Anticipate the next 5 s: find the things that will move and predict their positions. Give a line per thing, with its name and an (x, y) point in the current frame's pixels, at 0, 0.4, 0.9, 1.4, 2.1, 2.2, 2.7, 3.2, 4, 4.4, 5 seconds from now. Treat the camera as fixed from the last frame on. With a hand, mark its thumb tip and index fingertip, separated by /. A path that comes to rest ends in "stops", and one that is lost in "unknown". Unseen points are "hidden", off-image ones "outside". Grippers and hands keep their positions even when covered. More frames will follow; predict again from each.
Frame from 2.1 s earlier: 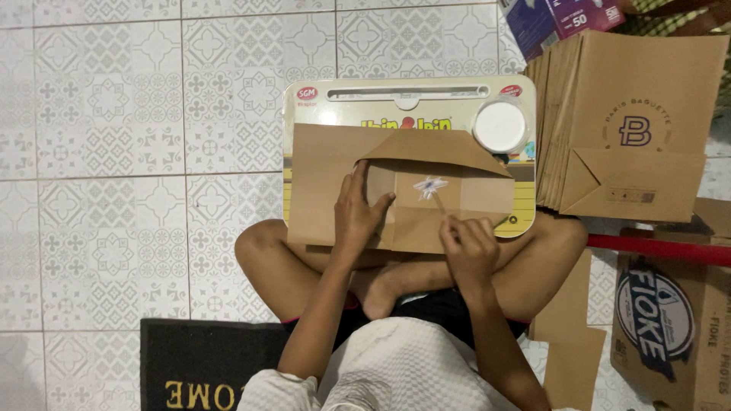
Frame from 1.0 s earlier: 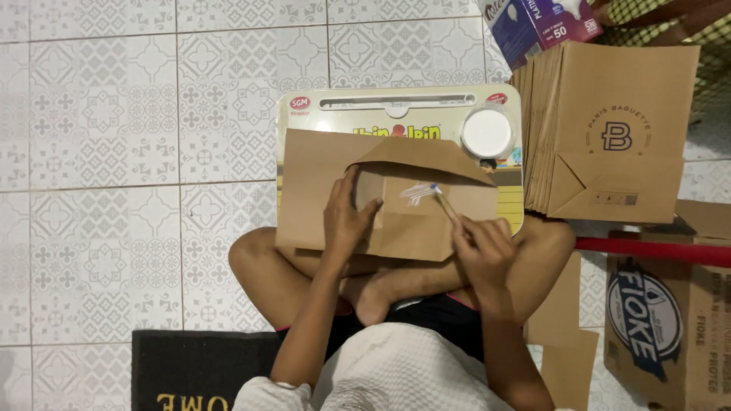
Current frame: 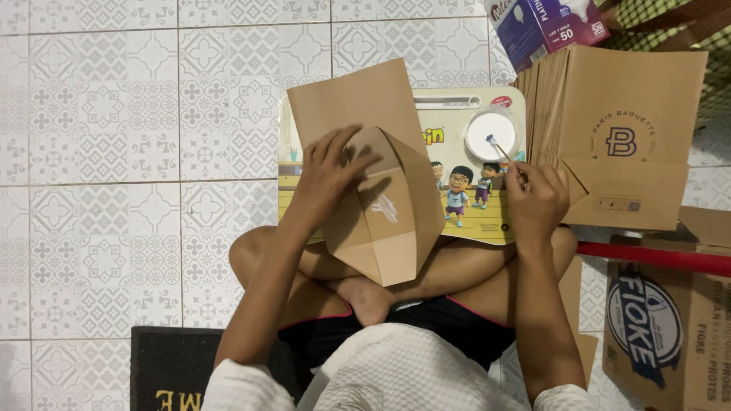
brown paper bag: (367, 169) (365, 168) (372, 166) (380, 166) (398, 172) stops
toothbrush used as glue brush: (509, 160) (511, 158) (510, 163) (512, 162) (505, 159) (509, 156) (408, 214) (390, 232) (389, 223) (386, 212) (378, 207)
left hand: (364, 178)/(382, 157) (348, 259)/(370, 212) (356, 254)/(358, 211) (366, 222)/(354, 214) (362, 215)/(355, 211) (361, 215)/(356, 211) (354, 213)/(349, 210) (355, 216)/(351, 212) (352, 216)/(350, 211) (348, 222)/(356, 217) (335, 227)/(321, 198)
right hand: (512, 167)/(514, 166) (517, 166)/(519, 167) (515, 172)/(517, 171) (518, 170)/(519, 171) (511, 166)/(513, 166) (518, 165)/(519, 165) (416, 219)/(417, 218) (392, 232)/(396, 233) (393, 218)/(393, 219) (392, 212)/(391, 208) (382, 209)/(383, 206)

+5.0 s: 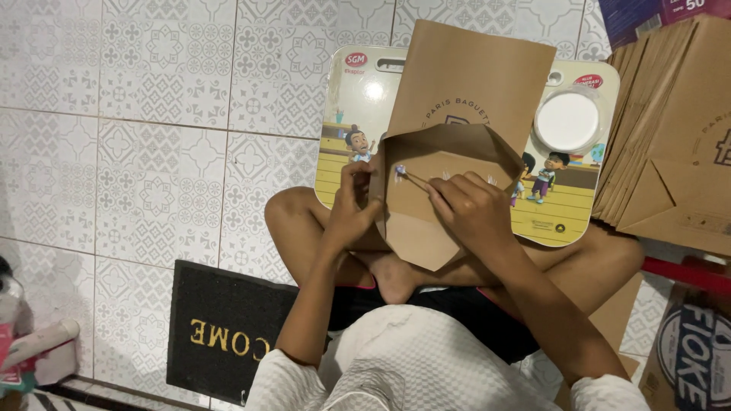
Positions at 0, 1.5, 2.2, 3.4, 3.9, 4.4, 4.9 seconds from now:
left hand: (377, 200)/(367, 168) (383, 199)/(376, 172) (384, 199)/(377, 173) (389, 203)/(387, 173) stops
right hand: (430, 189)/(432, 186) (429, 195)/(429, 193) (436, 179)/(436, 179) (444, 198)/(438, 200) (444, 182)/(439, 182) (438, 190)/(438, 188) (429, 197)/(428, 194)

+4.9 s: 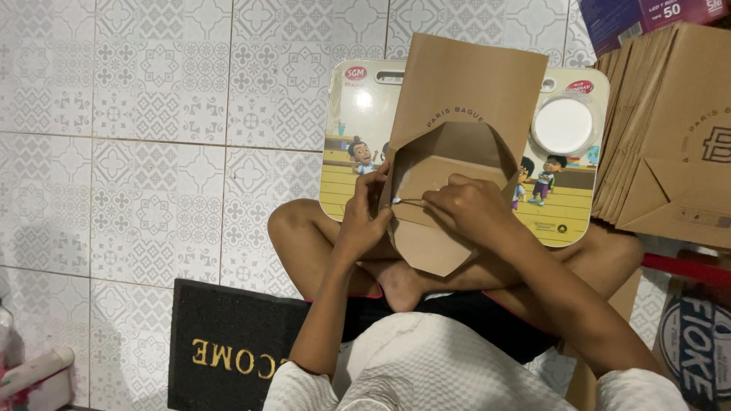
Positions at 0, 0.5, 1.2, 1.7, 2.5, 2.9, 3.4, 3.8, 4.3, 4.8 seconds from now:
brown paper bag: (459, 152) (460, 152) (463, 153) (461, 152) (461, 153) (455, 155) (451, 162) (453, 166) stops
toothbrush used as glue brush: (425, 204) (431, 181) (433, 179) (480, 191) (526, 195) (512, 197) (602, 145) (592, 154) (605, 151) (593, 155)
left hand: (387, 210)/(384, 182) (384, 210)/(380, 184) (387, 211)/(384, 183) (417, 208)/(402, 174) (433, 212)/(442, 192) (465, 218)/(464, 185) (480, 232)/(481, 205) (480, 224)/(478, 204) stops
right hand: (427, 204)/(426, 201) (435, 184)/(435, 185) (439, 179)/(439, 177) (494, 199)/(488, 196) (529, 193)/(526, 194) (513, 198)/(514, 198) (610, 152)/(617, 151) (593, 157)/(598, 155) (613, 160)/(615, 158) (597, 162)/(602, 160)

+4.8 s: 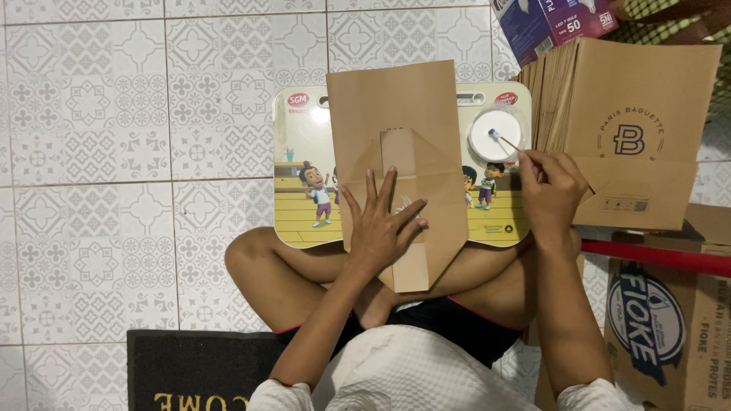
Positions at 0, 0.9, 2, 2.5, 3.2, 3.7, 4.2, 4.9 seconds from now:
toothbrush used as glue brush: (517, 150) (451, 169) (442, 164) (496, 164) (511, 152) (447, 176) (450, 161) (444, 160)
right hand: (522, 155)/(525, 153) (457, 171)/(461, 167) (448, 167)/(452, 173) (502, 167)/(505, 167) (517, 158)/(518, 156) (451, 179)/(452, 177) (456, 162)/(457, 165) (449, 161)/(451, 163)

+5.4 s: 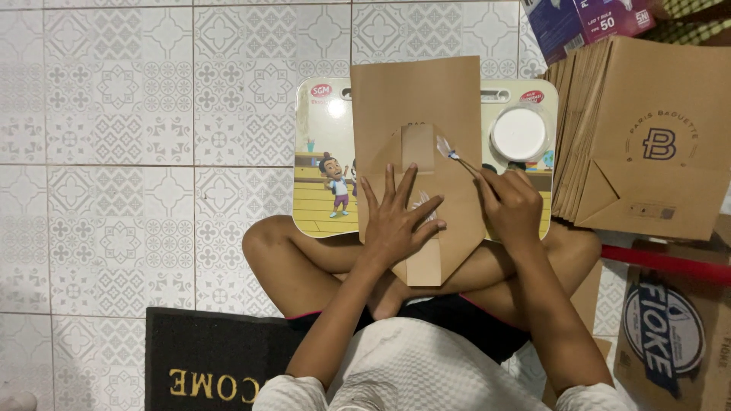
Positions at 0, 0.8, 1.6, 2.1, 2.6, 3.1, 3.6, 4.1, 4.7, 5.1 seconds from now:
toothbrush used as glue brush: (474, 171) (459, 150) (463, 167) (461, 163) (467, 158) (544, 159) (545, 147) (555, 147) (483, 152) (443, 147)
left hand: (448, 225)/(442, 200) (446, 224)/(441, 198) (390, 161)/(379, 137) (380, 157)/(380, 154) (382, 157)/(382, 151) (380, 159)/(387, 152) (382, 158)/(387, 152) (382, 158)/(387, 150) (382, 157)/(378, 139) (392, 175)/(378, 151)
right hand: (477, 175)/(480, 175) (463, 148)/(464, 153) (468, 169)/(472, 169) (468, 163)/(471, 165) (473, 163)/(473, 163) (556, 166)/(557, 166) (551, 151)/(552, 148) (565, 156)/(566, 154) (489, 156)/(493, 153) (448, 148)/(450, 145)

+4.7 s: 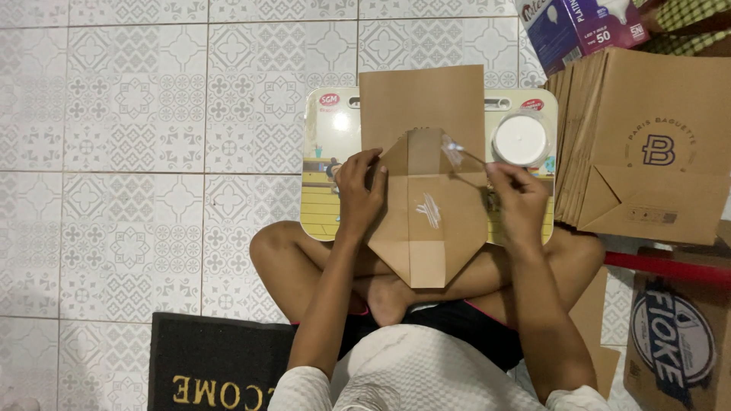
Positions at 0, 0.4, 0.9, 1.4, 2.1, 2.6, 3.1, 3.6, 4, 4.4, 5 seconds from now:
toothbrush used as glue brush: (482, 162) (444, 157) (453, 156) (469, 166) (560, 150) (444, 170) (413, 183) (428, 163) (429, 164) (427, 163) (420, 177)
left hand: (385, 168)/(381, 150) (394, 185)/(381, 161) (395, 185)/(384, 163) (395, 183)/(384, 161) (386, 196)/(370, 179) (393, 198)/(370, 175) (395, 200)/(373, 175) (394, 200)/(373, 176) (395, 201)/(374, 176) (395, 201)/(374, 174) (395, 200)/(366, 167)
right hand: (488, 167)/(492, 164) (448, 159)/(450, 155) (458, 161)/(459, 165) (475, 166)/(477, 170) (573, 159)/(573, 157) (449, 175)/(449, 170) (413, 187)/(415, 188) (432, 167)/(432, 165) (433, 165)/(435, 165) (429, 163)/(431, 162) (423, 174)/(425, 175)

